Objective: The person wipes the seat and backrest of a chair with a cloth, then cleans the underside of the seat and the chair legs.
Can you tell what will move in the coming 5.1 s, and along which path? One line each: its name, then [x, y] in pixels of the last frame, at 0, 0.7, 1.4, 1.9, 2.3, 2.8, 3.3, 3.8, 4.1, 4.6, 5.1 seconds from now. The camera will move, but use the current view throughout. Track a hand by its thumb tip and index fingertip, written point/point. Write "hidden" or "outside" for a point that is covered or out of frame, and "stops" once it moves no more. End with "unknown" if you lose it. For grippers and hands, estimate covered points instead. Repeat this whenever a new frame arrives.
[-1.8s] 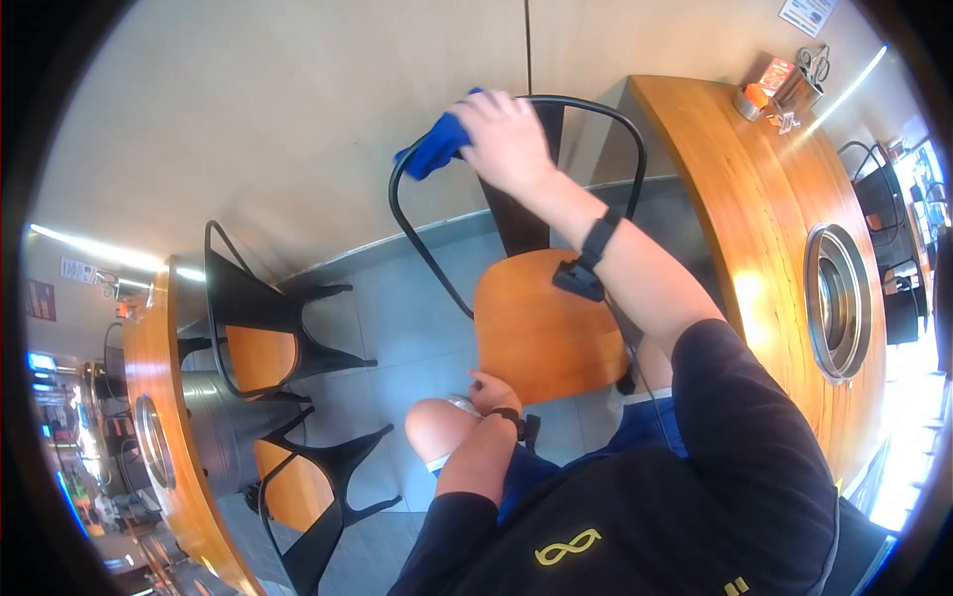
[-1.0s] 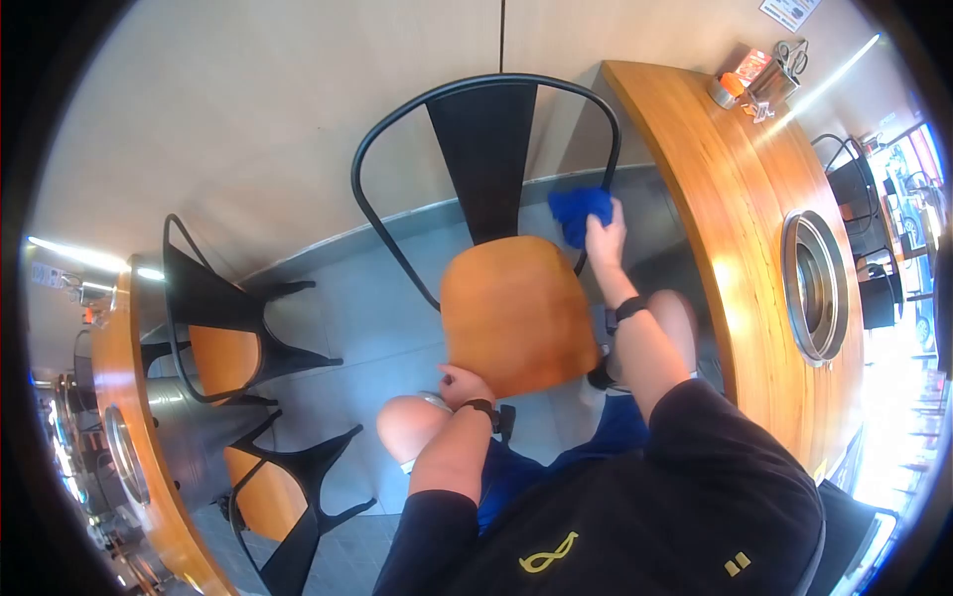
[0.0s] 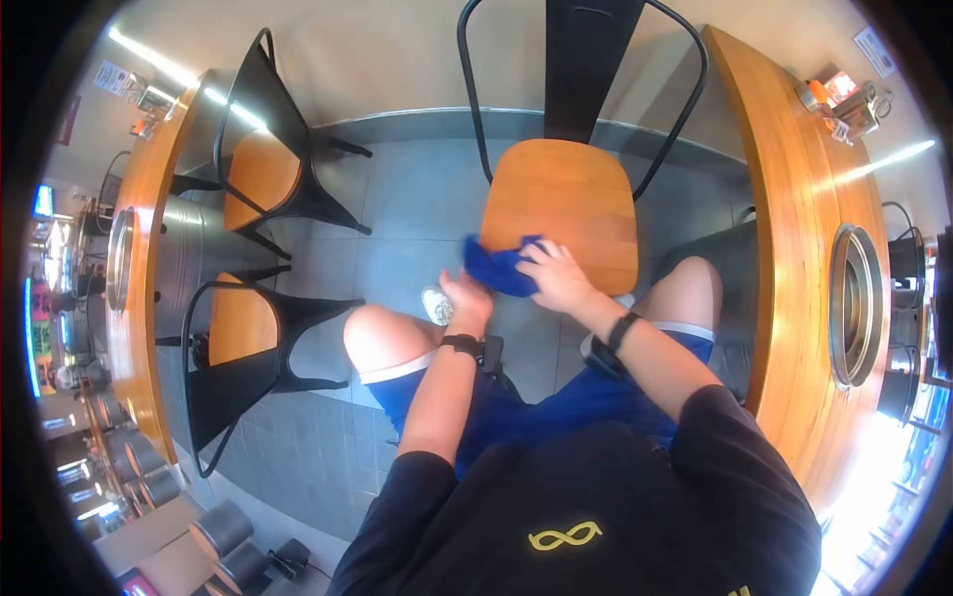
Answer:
blue cleaning cloth: [500, 267] [560, 173] [508, 150] [585, 139] [606, 17] [580, 79] [557, 82] [575, 15] [572, 26] [552, 23] [621, 4]
left hand: [444, 264]/[471, 245] [465, 248]/[476, 258] [460, 251]/[472, 263] stops
right hand: [534, 290]/[519, 268] [570, 158]/[579, 152] [516, 150]/[518, 133] [602, 132]/[609, 126] [614, 41]/outside [595, 93]/[581, 64] [541, 102]/[532, 84] [565, 21]/outside [589, 37]/[578, 9] [546, 43]/[521, 22] [630, 8]/outside

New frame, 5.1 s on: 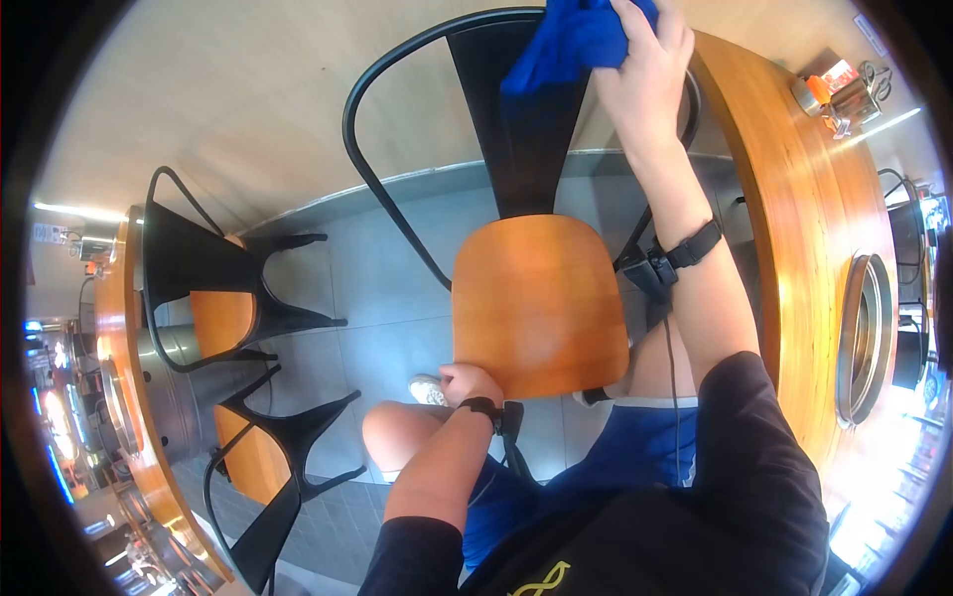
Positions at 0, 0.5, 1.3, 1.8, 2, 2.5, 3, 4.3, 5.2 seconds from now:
blue cleaning cloth: [573, 42] [517, 194] [486, 184] [530, 216] [478, 266] [525, 314] [477, 370] [562, 317] [526, 279]
black metal chair with wooden seat: [538, 286] [538, 286] [538, 286] [538, 286] [538, 286] [538, 286] [538, 286] [464, 323] [418, 309]
left hand: [442, 367]/[456, 367] [437, 368]/[451, 366] [442, 365]/[459, 367] [439, 367]/[455, 370] [441, 366]/[457, 370] [435, 364]/[454, 367] [418, 384]/[457, 350] [435, 404]/[439, 386] [380, 384]/[389, 367]
right hand: [588, 44]/outside [522, 222]/[510, 190] [507, 203]/[481, 177] [541, 245]/[534, 216] [479, 324]/[470, 300] [539, 366]/[553, 352] [506, 412]/[477, 405] [559, 326]/[559, 308] [538, 275]/[538, 260]

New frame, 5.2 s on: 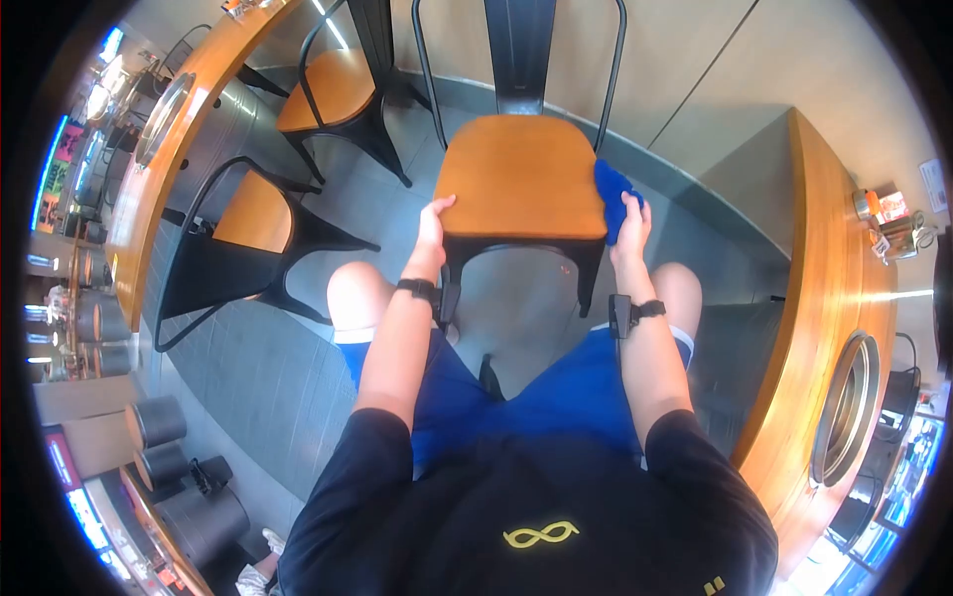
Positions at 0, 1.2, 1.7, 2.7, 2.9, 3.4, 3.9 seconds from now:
blue cleaning cloth: [614, 195] [613, 229] [613, 225] [614, 227] [616, 224] [618, 217] [618, 203]
left hand: [453, 195]/[460, 199] [449, 191]/[456, 193] [449, 192]/[454, 191] [452, 193]/[461, 195] [454, 197]/[463, 200] [454, 200]/[460, 204] [438, 205]/[432, 201]
right hand: [626, 193]/[627, 190] [599, 211]/[612, 213] [596, 213]/[610, 212] [599, 214]/[613, 211] [604, 213]/[614, 208] [604, 209]/[615, 205] [605, 196]/[615, 194]

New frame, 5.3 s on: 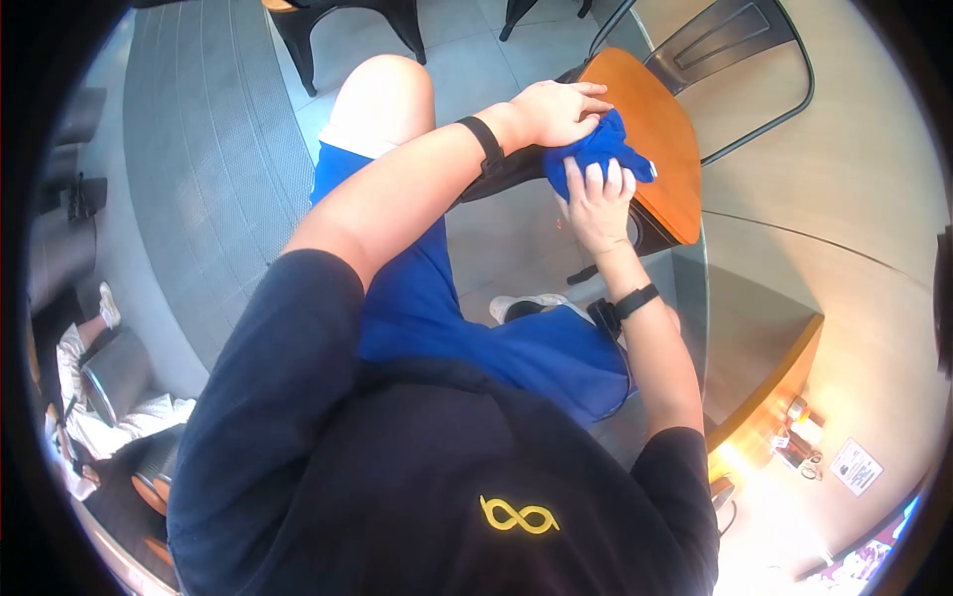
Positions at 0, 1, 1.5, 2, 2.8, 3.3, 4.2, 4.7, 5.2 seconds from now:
blue cleaning cloth: [599, 153] [586, 171] [528, 175] [635, 205] [645, 255] [627, 259] [614, 257] [596, 266] [629, 260]
right hand: [559, 188]/[564, 157] [604, 225]/[605, 210] [521, 199]/[513, 182] [662, 243]/[667, 225] [654, 256]/[652, 264] [640, 256]/[638, 259] [644, 261]/[628, 264] [630, 267]/[609, 274] [640, 262]/[635, 261]

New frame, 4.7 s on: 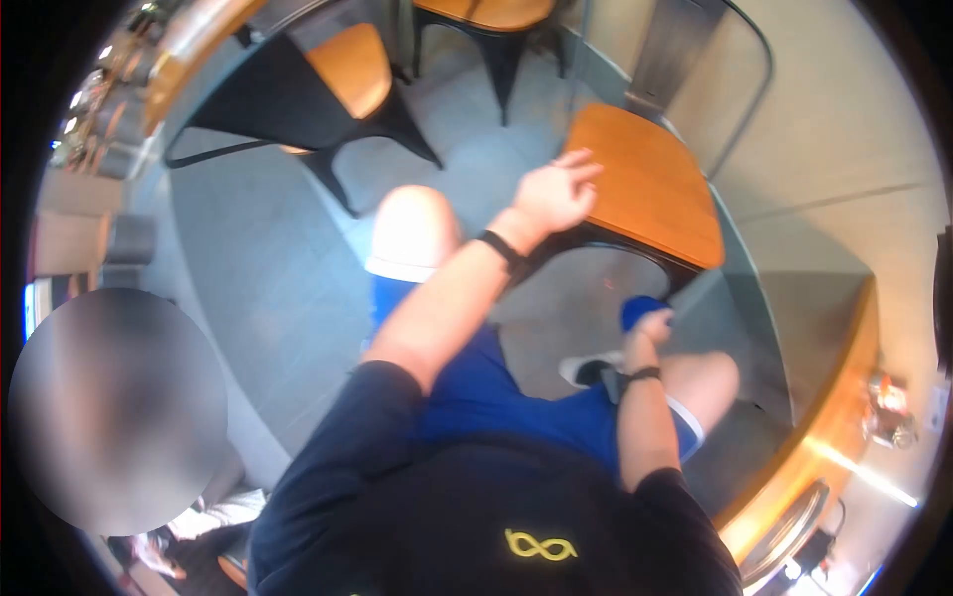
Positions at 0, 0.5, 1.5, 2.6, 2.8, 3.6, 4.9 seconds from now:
blue cleaning cloth: [643, 313] [669, 299] [671, 269] [648, 312] [687, 287] [645, 314] [644, 315]
right hand: [674, 305]/[659, 317] [678, 297]/[675, 298] [681, 262]/[683, 261] [673, 301]/[669, 298] [711, 278]/[709, 270] [669, 306]/[661, 314] [668, 308]/[663, 312]

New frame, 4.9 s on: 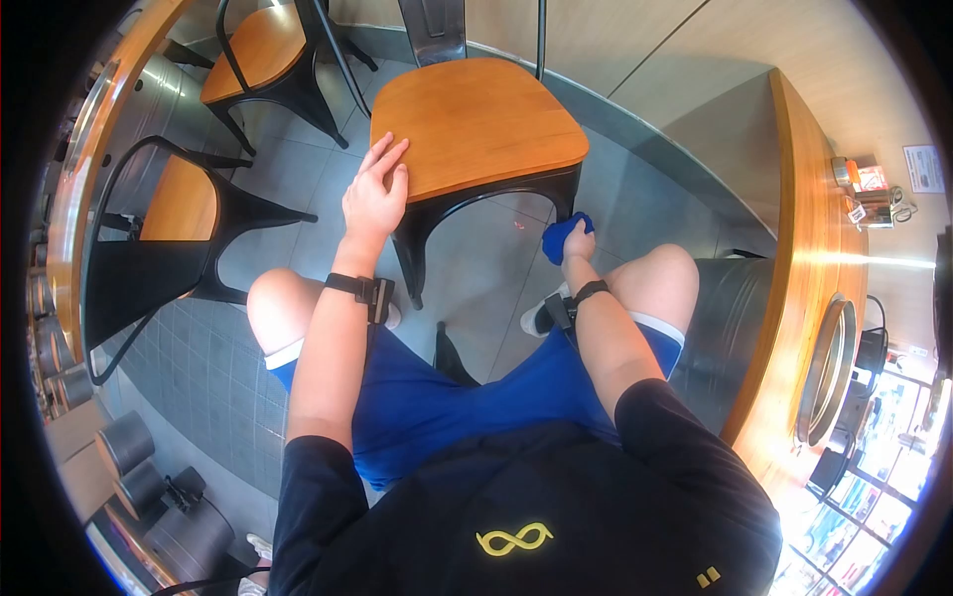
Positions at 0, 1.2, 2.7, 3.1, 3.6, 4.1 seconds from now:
blue cleaning cloth: [563, 237] [563, 236] [503, 136] [504, 133] [511, 133] [517, 135]
left hand: [400, 167]/[405, 143] [407, 173]/[407, 145] [357, 203]/[354, 183] [219, 302]/[202, 300] [176, 587]/[149, 591] outside
right hand: [581, 217]/[581, 223] [581, 218]/[577, 226] [504, 210]/[517, 156] [505, 201]/[519, 148] stops

